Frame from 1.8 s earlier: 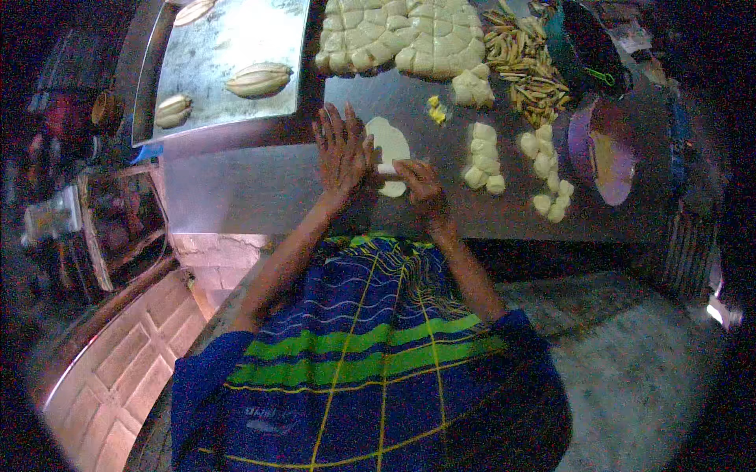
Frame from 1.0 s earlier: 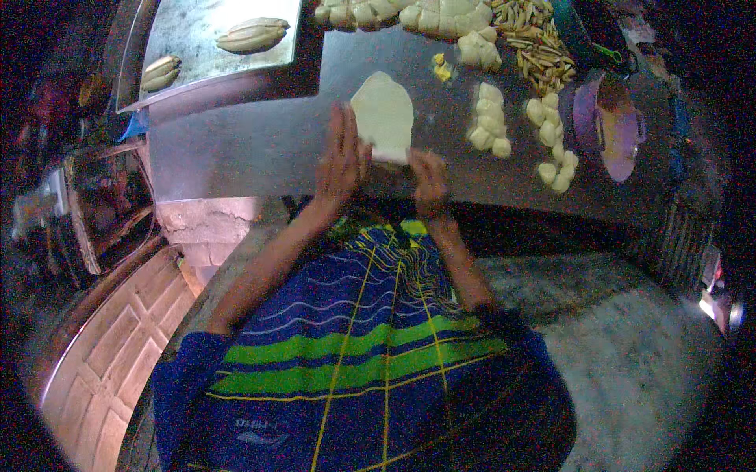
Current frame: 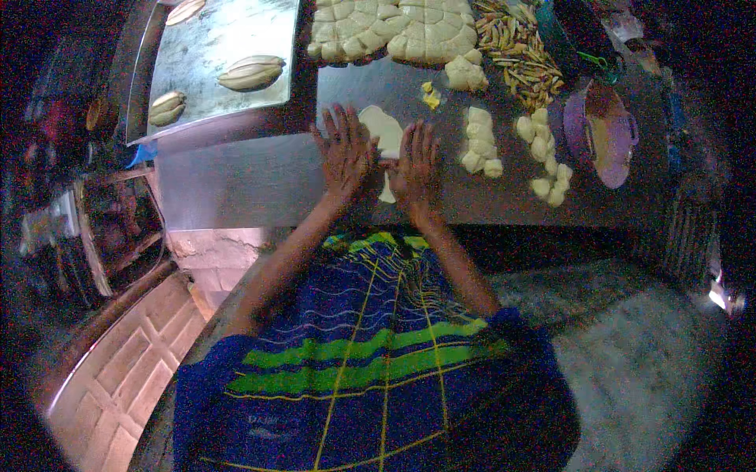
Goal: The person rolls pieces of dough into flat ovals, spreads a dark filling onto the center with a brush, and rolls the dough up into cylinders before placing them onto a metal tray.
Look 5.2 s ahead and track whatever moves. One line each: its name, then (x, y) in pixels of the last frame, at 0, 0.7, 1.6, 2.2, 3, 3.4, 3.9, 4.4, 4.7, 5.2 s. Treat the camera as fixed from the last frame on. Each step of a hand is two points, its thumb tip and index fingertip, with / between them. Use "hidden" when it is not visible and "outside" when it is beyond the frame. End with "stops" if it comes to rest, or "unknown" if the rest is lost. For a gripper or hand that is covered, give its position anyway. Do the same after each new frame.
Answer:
white rolling pin: (387, 155) hidden (515, 138) (519, 144) stops
piece of dough: (383, 142) (385, 157) stops
green spatula: (600, 63) (600, 63) (600, 63) (565, 50) (590, 50) (609, 67) (512, 114) (402, 183) (419, 175) (435, 174)
left hand: (374, 137)/(352, 107) (390, 45)/(371, 15) (311, 176)/(301, 164) (295, 181)/(285, 172) (299, 185)/(287, 177) (293, 184)/(289, 175) (306, 173)/(298, 160) (319, 168)/(312, 156) (322, 164)/(315, 154) (323, 161)/(317, 152)
right hand: (387, 155)/(408, 125) (401, 86)/(423, 52) (521, 145)/(534, 134) (572, 40)/(566, 36) (587, 63)/(581, 58) (601, 62)/(589, 51) (505, 135)/(504, 147) (435, 197)/(417, 181) (457, 195)/(429, 178) (466, 195)/(460, 181)

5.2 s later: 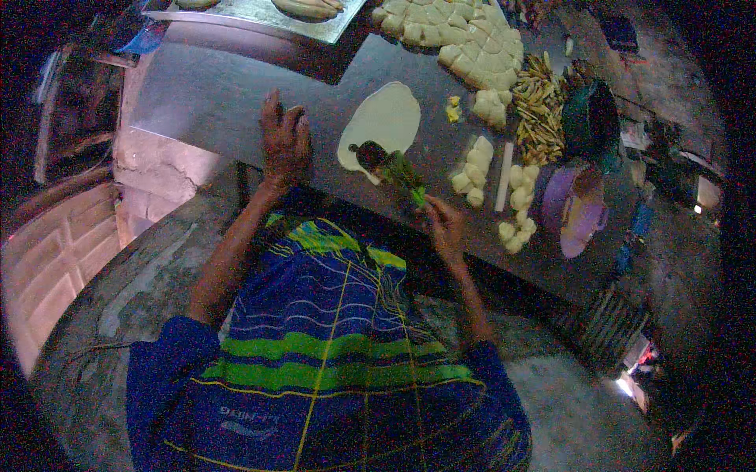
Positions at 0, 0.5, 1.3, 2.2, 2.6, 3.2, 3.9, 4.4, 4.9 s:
piece of dough: (380, 126) (380, 126) (380, 126) (380, 126) (380, 126) (380, 126) (364, 139) (374, 135) (372, 136)
green spatula: (406, 179) (394, 196) (638, 164) (608, 170) stops
banana slice: hidden hidden hidden hidden (482, 140) (346, 174) (347, 173) hidden hidden
left hand: (302, 120)/(301, 108) (291, 128)/(288, 113) (248, 140)/(241, 126) (248, 138)/(241, 126) (266, 141)/(260, 126) (297, 177)/(303, 164) (310, 184)/(322, 176) (331, 150)/(332, 141) (313, 169)/(335, 150)
right hand: (426, 211)/(425, 196) (416, 221)/(414, 215) (637, 155)/(634, 149) (537, 136)/(541, 134) (496, 154)/(498, 148) (366, 202)/(364, 188) (363, 202)/(361, 192) (391, 178)/(384, 162) (372, 196)/(384, 177)

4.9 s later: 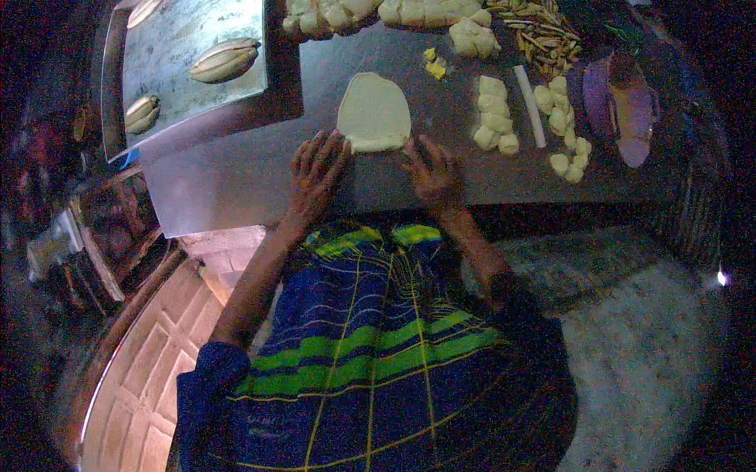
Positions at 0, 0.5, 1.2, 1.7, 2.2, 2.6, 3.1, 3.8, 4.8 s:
piece of dough: (373, 114) (374, 115) (371, 120) (360, 134) (361, 132) (359, 133) (376, 110) (377, 81) (343, 131)
left hand: (339, 168)/(347, 144) (359, 192)/(334, 150) unknown
right hand: (408, 166)/(408, 144) (393, 182)/(416, 145) (366, 194)/(392, 152) (355, 203)/(377, 163) (360, 190)/(382, 153) (360, 184)/(383, 145) (377, 150)/(400, 106) (389, 95)/(402, 51) (379, 129)/(366, 117)

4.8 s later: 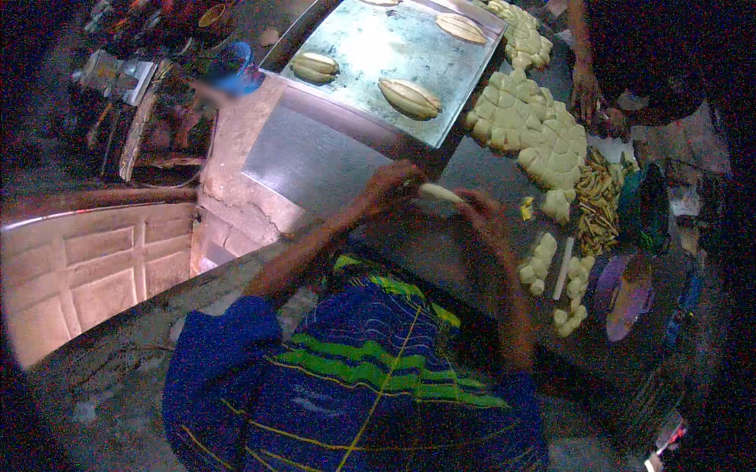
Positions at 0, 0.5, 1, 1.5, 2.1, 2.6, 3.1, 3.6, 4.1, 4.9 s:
piece of dough: (439, 192) (329, 168) (333, 165) (354, 183) stops
piece of dough: (537, 287) (537, 287) (537, 287) (537, 287) (527, 280) (538, 282) (468, 248) (465, 231) stops
left hand: (416, 194)/(420, 181) (310, 179)/(309, 167) (318, 177)/(317, 170) (271, 183)/(269, 172) (451, 270)/(465, 259) (465, 264)/(470, 253) (446, 244)/(454, 226) (439, 249)/(456, 229) (437, 253)/(451, 223) (450, 265)/(465, 235)
right hand: (462, 206)/(458, 193) (353, 158)/(356, 156) (358, 156)/(356, 158) (415, 181)/(419, 165) (520, 283)/(529, 278) (527, 280)/(537, 277) (462, 252)/(469, 239) (448, 250)/(459, 231) (445, 241)/(457, 221) (499, 253)/(520, 242)

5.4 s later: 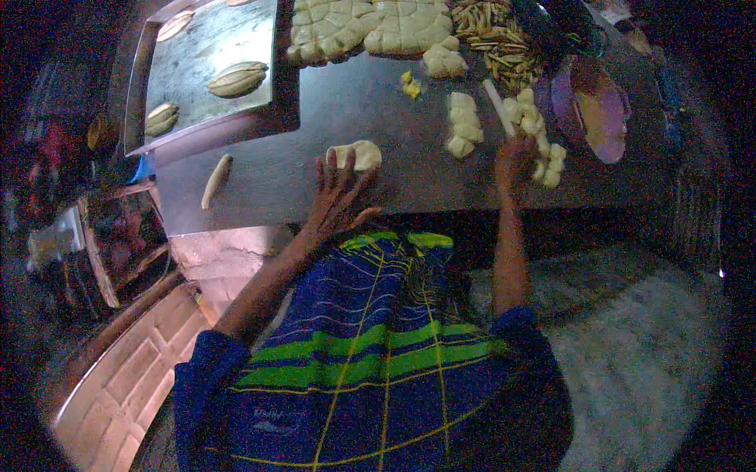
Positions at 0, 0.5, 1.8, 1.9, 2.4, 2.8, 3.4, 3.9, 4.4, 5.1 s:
white rolling pin: (501, 112) (358, 157) (357, 149) (357, 153) (362, 134) (371, 167) (370, 115) (378, 146) (387, 187) (375, 160)
piece of dough: (356, 156) (357, 150) (364, 182) (364, 184) (368, 170) (369, 156) (371, 166) (377, 174) (371, 156) (376, 177)
left hand: (378, 209)/(374, 164) (337, 131)/(309, 106) (345, 117)/(321, 91) (345, 122)/(326, 97) (334, 111)/(333, 99) (360, 148)/(340, 122) (357, 65)/(332, 36) (366, 106)/(338, 75) (379, 183)/(353, 155) (361, 141)/(329, 115)
right hand: (508, 138)/(516, 129) (392, 163)/(377, 150) (371, 130)/(387, 96) (372, 132)/(386, 97) (378, 127)/(377, 107) (382, 161)/(386, 131) (372, 95)/(380, 64) (394, 149)/(385, 132) (414, 193)/(399, 174) (377, 158)/(390, 126)

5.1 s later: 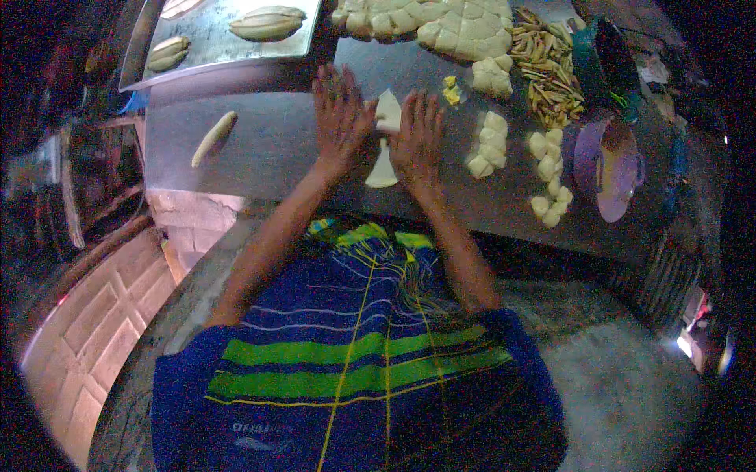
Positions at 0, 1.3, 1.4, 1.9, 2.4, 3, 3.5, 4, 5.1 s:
white rolling pin: (385, 124) (434, 90) (439, 108) (530, 150) stops
green spatula: (618, 99) (618, 99) (618, 99) (618, 99) (602, 89) (609, 88) (611, 91) (603, 92) (416, 184)
left hand: (374, 101)/(349, 67) (326, 135)/(316, 112) (319, 158)/(312, 138) (298, 151)/(289, 137) (290, 154)/(276, 142) (296, 150)/(281, 140) (296, 148)/(283, 139) (295, 150)/(285, 139) (312, 149)/(302, 133)
right hand: (387, 122)/(409, 93) (444, 118)/(447, 104) (459, 139)/(466, 123) (561, 145)/(585, 138) (599, 75)/(595, 72) (621, 105)/(620, 111) (607, 100)/(598, 100) (596, 98)/(586, 88) (441, 193)/(439, 201)

